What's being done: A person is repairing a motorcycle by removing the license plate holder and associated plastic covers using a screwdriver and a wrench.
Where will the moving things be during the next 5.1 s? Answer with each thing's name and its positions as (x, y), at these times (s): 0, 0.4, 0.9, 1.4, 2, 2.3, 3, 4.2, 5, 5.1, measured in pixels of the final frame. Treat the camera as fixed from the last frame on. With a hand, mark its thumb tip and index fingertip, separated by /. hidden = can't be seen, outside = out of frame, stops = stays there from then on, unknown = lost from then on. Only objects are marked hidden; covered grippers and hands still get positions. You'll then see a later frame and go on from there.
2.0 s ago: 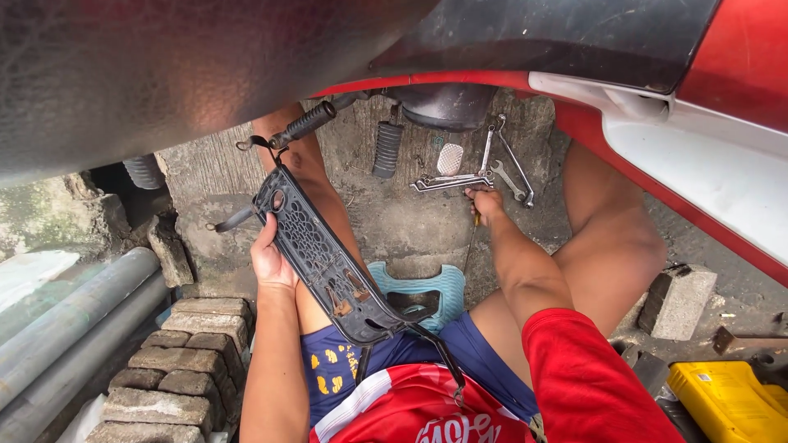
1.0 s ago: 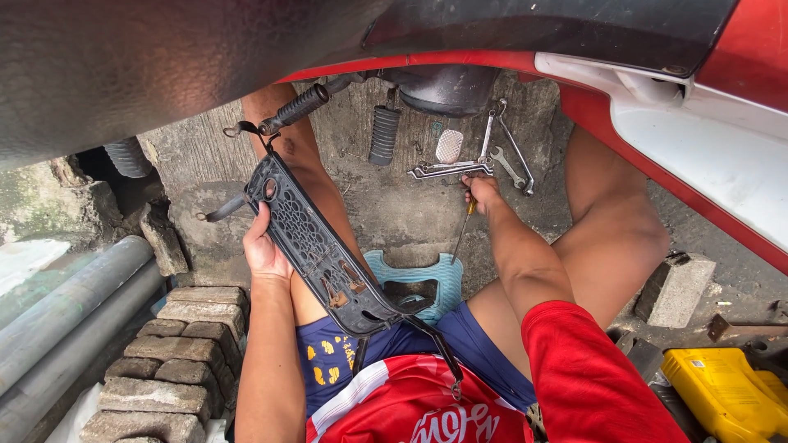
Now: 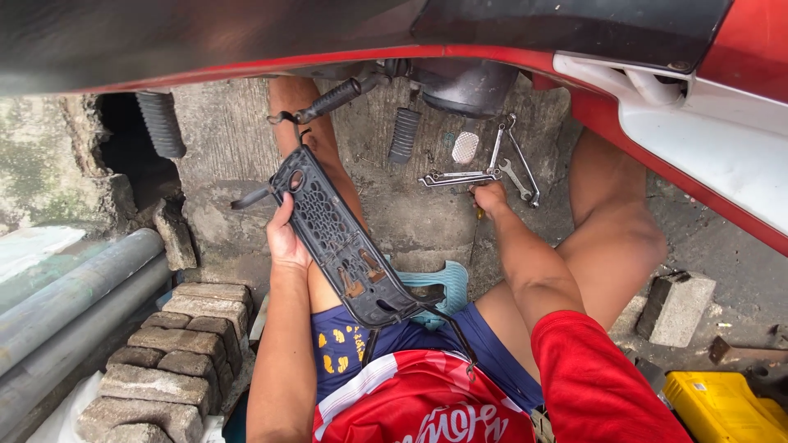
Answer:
black perforated carrier rack with brackets: (337, 237) (350, 237) (403, 330) outside outside outside outside outside outside outside
yellow-handled screwdriver: (479, 217) (467, 219) (516, 374) outside outside outside outside outside outside outside
small dark screw: hidden hidden (489, 338) outside outside outside outside outside outside outside
left hand: (291, 193)/(300, 182) (297, 186)/(302, 176) (360, 268)/(379, 254) outside/(399, 409) outside outside outside outside outside outside
right hand: (469, 188)/(469, 191) (432, 196)/(434, 194) (495, 342)/(493, 342) outside outside outside outside outside outside outside

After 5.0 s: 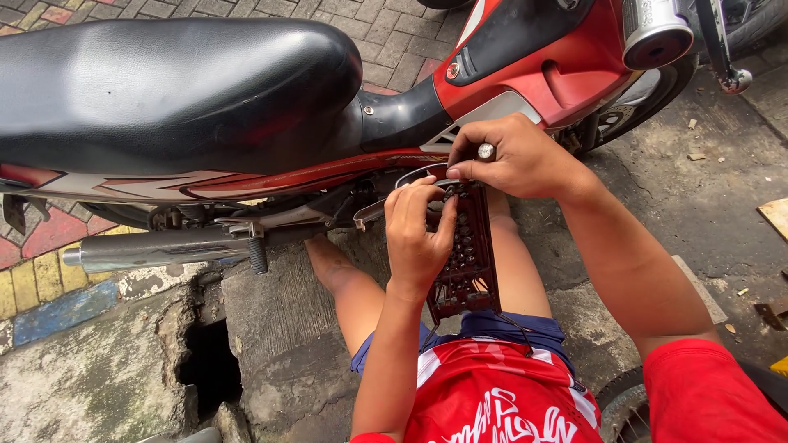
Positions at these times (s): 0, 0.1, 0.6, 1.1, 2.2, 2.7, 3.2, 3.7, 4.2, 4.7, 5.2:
black perforated carrier rack with brackets: (465, 249) (465, 249) (450, 240) (450, 229) (446, 240) (452, 238) (456, 245) stops
yellow-handled screwdriver: (486, 153) (488, 150) (602, 149) (483, 247) (488, 249) (526, 228) (492, 187) (462, 151) (463, 158) (460, 158) hidden
left hand: (453, 196)/(442, 195) (450, 195)/(440, 193) (430, 192)/(421, 192) (433, 180)/(425, 182) (432, 182)/(423, 183) (436, 179)/(427, 181) (435, 186)/(427, 181) (434, 194)/(426, 175) (433, 192)/(439, 168) (457, 195)/(436, 167) (454, 191)/(439, 188)
right hand: (453, 171)/(450, 162) (451, 166)/(444, 156) (538, 137)/(546, 128) (460, 237)/(454, 233) (463, 240)/(462, 235) (492, 207)/(492, 205) (443, 169)/(434, 169) (455, 174)/(449, 175) stops

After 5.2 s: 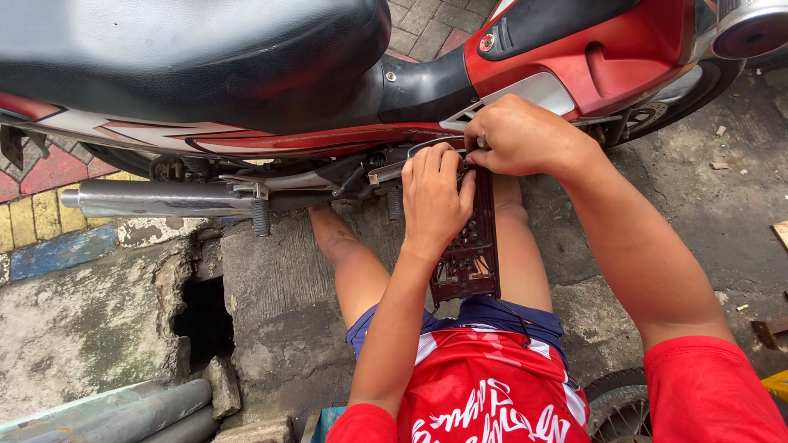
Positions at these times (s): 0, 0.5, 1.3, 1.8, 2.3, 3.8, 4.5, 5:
yellow-handled screwdriver: hidden hidden (568, 116) (567, 117) (576, 116) (503, 182) (504, 174) (484, 193)
left hand: (473, 173)/(458, 168) (467, 175)/(458, 160) (466, 172)/(456, 172) (468, 174)/(458, 169) (472, 176)/(460, 169) (454, 170)/(444, 167) stops
right hand: (475, 158)/(473, 149) (470, 164)/(480, 153) (475, 168)/(477, 156) (471, 164)/(480, 155) (470, 159)/(484, 155) (518, 209)/(537, 187) (515, 195)/(537, 177) (513, 233)/(496, 222)

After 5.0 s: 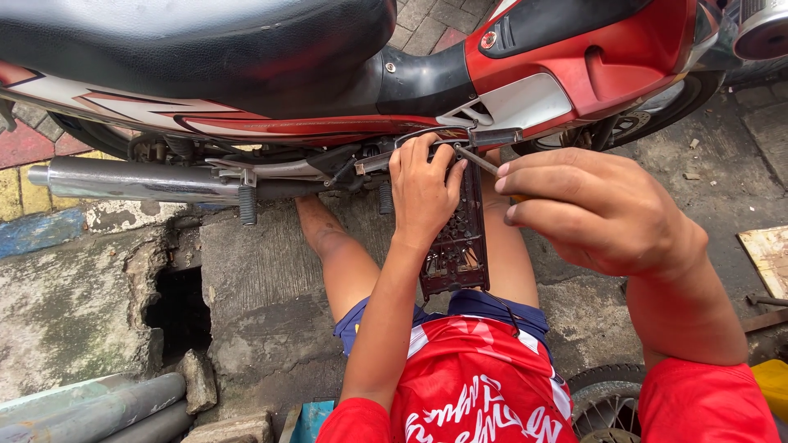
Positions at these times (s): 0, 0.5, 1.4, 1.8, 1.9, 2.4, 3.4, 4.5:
yellow-handled screwdriver: (505, 178) (499, 171) (486, 155) (496, 157) hidden hidden hidden (559, 247)
left hand: (461, 162)/(449, 159) (455, 157)/(443, 146) (446, 154)/(450, 139) (451, 155)/(452, 139) (446, 157)/(450, 138) (450, 163)/(447, 139) (452, 164)/(448, 140) (417, 168)/(450, 138)
right hand: (533, 219)/(515, 209) (516, 194)/(498, 169) (494, 191)/(487, 163) (500, 188)/(498, 139) (504, 192)/(495, 140) (511, 176)/(494, 140) (495, 179)/(496, 139) (476, 218)/(474, 209)

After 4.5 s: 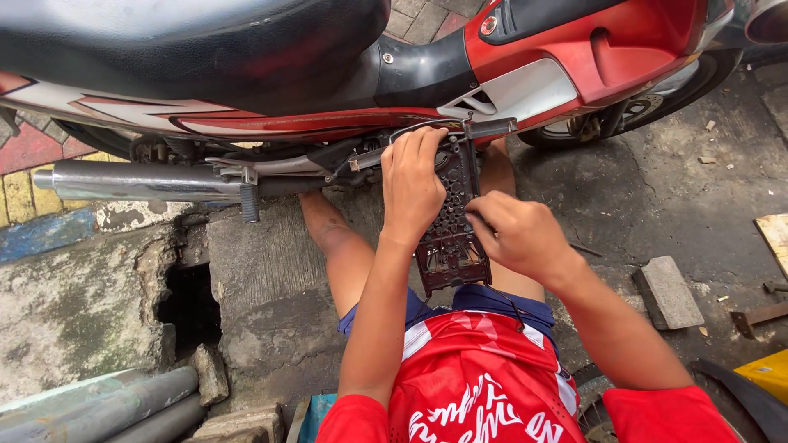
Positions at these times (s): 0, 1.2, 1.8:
yellow-handled screwdriver: (560, 241) (477, 217) (490, 215)
left hand: (414, 162)/(447, 130) (465, 150)/(454, 130) (462, 149)/(455, 133)

